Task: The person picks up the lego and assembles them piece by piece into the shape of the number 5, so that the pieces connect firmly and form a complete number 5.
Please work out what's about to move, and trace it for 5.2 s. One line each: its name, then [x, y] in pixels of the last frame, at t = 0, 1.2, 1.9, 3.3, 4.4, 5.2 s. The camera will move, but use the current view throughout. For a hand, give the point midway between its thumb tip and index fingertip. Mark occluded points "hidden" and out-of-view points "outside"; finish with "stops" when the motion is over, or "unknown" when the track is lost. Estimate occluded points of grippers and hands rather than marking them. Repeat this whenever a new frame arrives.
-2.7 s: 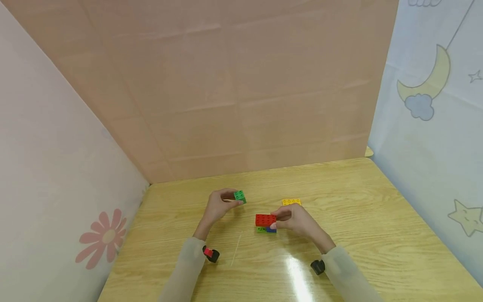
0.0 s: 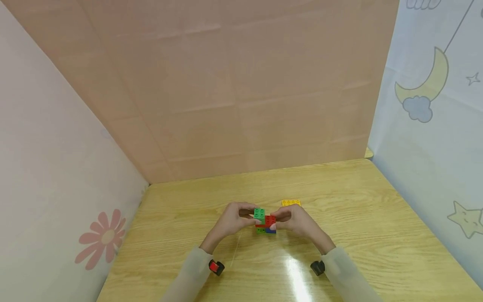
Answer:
right hand: [275, 225] [275, 225] [275, 224] [275, 225] [275, 226] [295, 207]

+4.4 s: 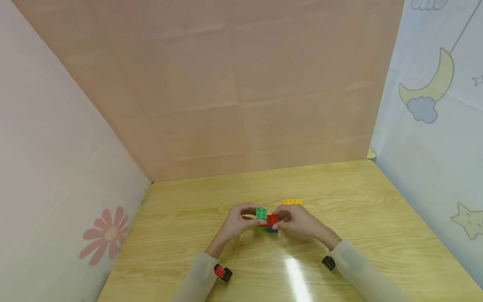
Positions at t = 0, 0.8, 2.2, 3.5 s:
right hand: [276, 225] [296, 206] stops

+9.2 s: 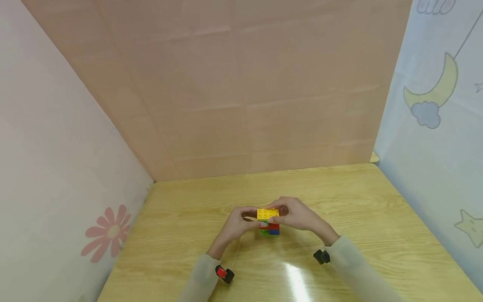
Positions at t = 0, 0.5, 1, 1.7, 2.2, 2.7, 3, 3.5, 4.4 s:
small green square lego brick: [264, 221] [265, 222] [265, 222] [266, 223] [267, 222] [266, 220] [265, 217] [263, 212] [259, 206]
flat yellow lego plate: [268, 214] [269, 214] [269, 214] [269, 215] [270, 215] [269, 211] [267, 206] [266, 201] [263, 199]
left hand: [270, 221] [270, 221] [271, 222] [271, 220] [271, 220] [270, 217] [268, 212] [264, 206] [262, 204]
right hand: [272, 218] [276, 223] [278, 228] [279, 229] [280, 229] [279, 226] [279, 223] [279, 222] [276, 219]

